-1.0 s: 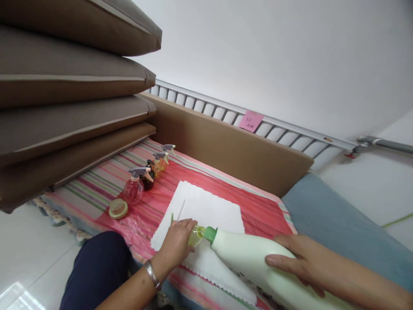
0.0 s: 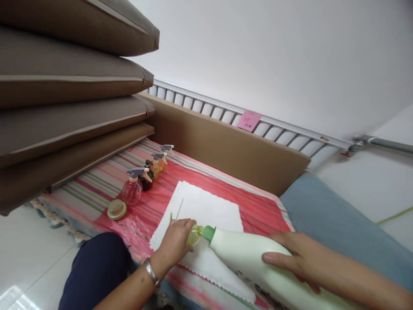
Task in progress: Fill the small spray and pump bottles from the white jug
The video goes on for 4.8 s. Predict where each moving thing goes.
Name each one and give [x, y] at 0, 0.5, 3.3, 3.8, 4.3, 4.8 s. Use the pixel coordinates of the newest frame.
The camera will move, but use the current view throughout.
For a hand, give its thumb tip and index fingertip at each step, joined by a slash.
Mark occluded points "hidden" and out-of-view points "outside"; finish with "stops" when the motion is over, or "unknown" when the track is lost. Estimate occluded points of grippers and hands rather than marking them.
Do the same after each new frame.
white jug with green spout: [268, 270] [247, 271] [231, 199] stops
yellow-green clear bottle: [193, 235] [189, 234] [222, 284] [196, 237] [197, 240] [196, 241]
grey and green spray head: [172, 220] [170, 219] [236, 249] [292, 251] [262, 227] [214, 222]
left hand: [191, 250]/[198, 224] [190, 245]/[194, 222] [223, 305]/[224, 257] [198, 251]/[197, 221] [199, 257]/[199, 226] [199, 258]/[199, 225]
right hand: [262, 254]/[270, 261] [259, 271]/[259, 271] [251, 248]/[242, 245] [282, 244]/[278, 243] [253, 228]/[259, 234] [211, 223]/[214, 226]

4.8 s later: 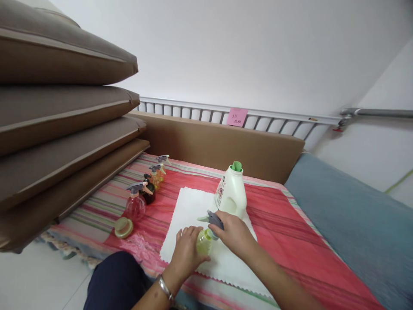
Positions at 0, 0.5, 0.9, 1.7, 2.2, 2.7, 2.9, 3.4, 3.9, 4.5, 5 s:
yellow-green clear bottle: [204, 245] [202, 242] [201, 242] [202, 242] [202, 241] [201, 243] [201, 244] [198, 245] stops
grey and green spray head: [216, 221] [211, 222] [214, 222] [215, 225] [216, 225] [213, 222] [213, 221] [208, 220] stops
left hand: [209, 261]/[204, 228] [209, 258]/[203, 227] [209, 258]/[203, 227] [209, 257]/[203, 227] [210, 257]/[203, 227] [206, 254]/[202, 221] [205, 253]/[203, 224] [201, 252]/[200, 226] [199, 251]/[199, 225] stops
right hand: [213, 224]/[215, 226] [210, 234]/[209, 228] [206, 232]/[209, 226] [205, 229]/[208, 222] [206, 229]/[207, 220] [204, 228]/[204, 222] [203, 228]/[203, 223] [200, 229]/[200, 224] stops

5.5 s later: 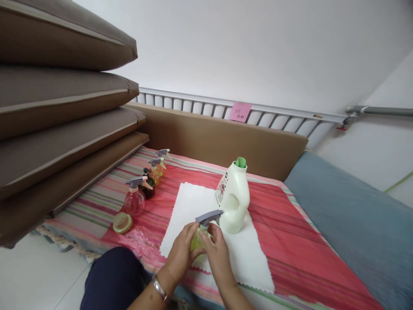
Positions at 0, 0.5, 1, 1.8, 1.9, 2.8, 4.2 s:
yellow-green clear bottle: [197, 243] [199, 241] [199, 239] [199, 239] [199, 239] [199, 239] [219, 263]
grey and green spray head: [208, 218] [204, 224] [203, 223] [208, 226] [206, 223] [205, 220] [234, 239]
left hand: [200, 248]/[200, 223] [202, 251]/[201, 223] [202, 253]/[195, 218] [203, 253]/[195, 218] [203, 254]/[195, 218] [203, 254]/[195, 217] [227, 277]/[218, 223]
right hand: [205, 230]/[207, 225] [209, 228]/[190, 213] [204, 225]/[188, 209] [201, 227]/[192, 207] [200, 228]/[192, 205] [206, 227]/[196, 207] [249, 254]/[233, 220]

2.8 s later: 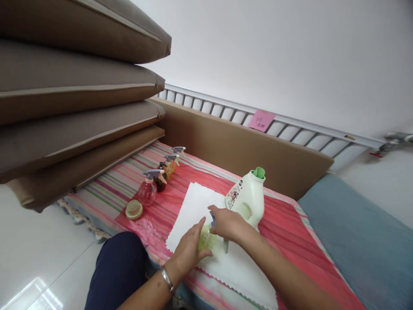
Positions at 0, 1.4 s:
yellow-green clear bottle: [207, 240] [228, 269]
grey and green spray head: [216, 223] [249, 249]
left hand: [209, 256]/[206, 218] [236, 284]/[230, 228]
right hand: [217, 230]/[208, 209] [263, 267]/[249, 229]

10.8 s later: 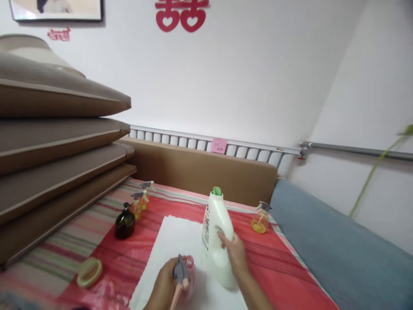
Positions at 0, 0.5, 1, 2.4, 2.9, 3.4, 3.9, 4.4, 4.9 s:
white jug with green spout: [217, 237] [249, 292] [242, 305] [255, 296] [253, 293] stops
grey and pink spray head: [180, 273] [181, 275] [185, 279] [189, 281] stops
left hand: [189, 267]/[190, 261] [186, 277]/[189, 267] [182, 282]/[189, 275] [185, 283]/[190, 274] [184, 285]/[190, 275] [184, 284]/[190, 275] [183, 286]/[190, 276] [183, 285]/[190, 274] [184, 284]/[191, 272]
right hand: [220, 231]/[222, 236] [262, 283]/[272, 300] [255, 294]/outside [248, 276]/[267, 290] [245, 273]/[263, 285] [247, 273]/[264, 285] [247, 270]/[263, 284] stops

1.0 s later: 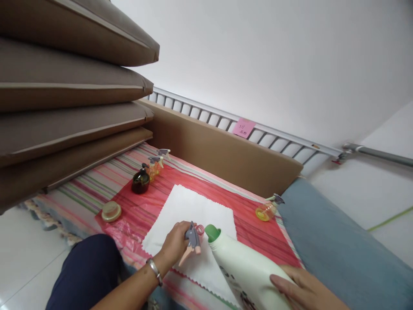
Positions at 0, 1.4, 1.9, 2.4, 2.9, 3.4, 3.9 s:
white jug with green spout: [248, 275] [264, 272] [264, 270] stops
right hand: [268, 272]/[275, 295] [262, 256]/[277, 271] [261, 253]/[275, 267] [261, 253]/[275, 267] [261, 250]/[276, 266] stops

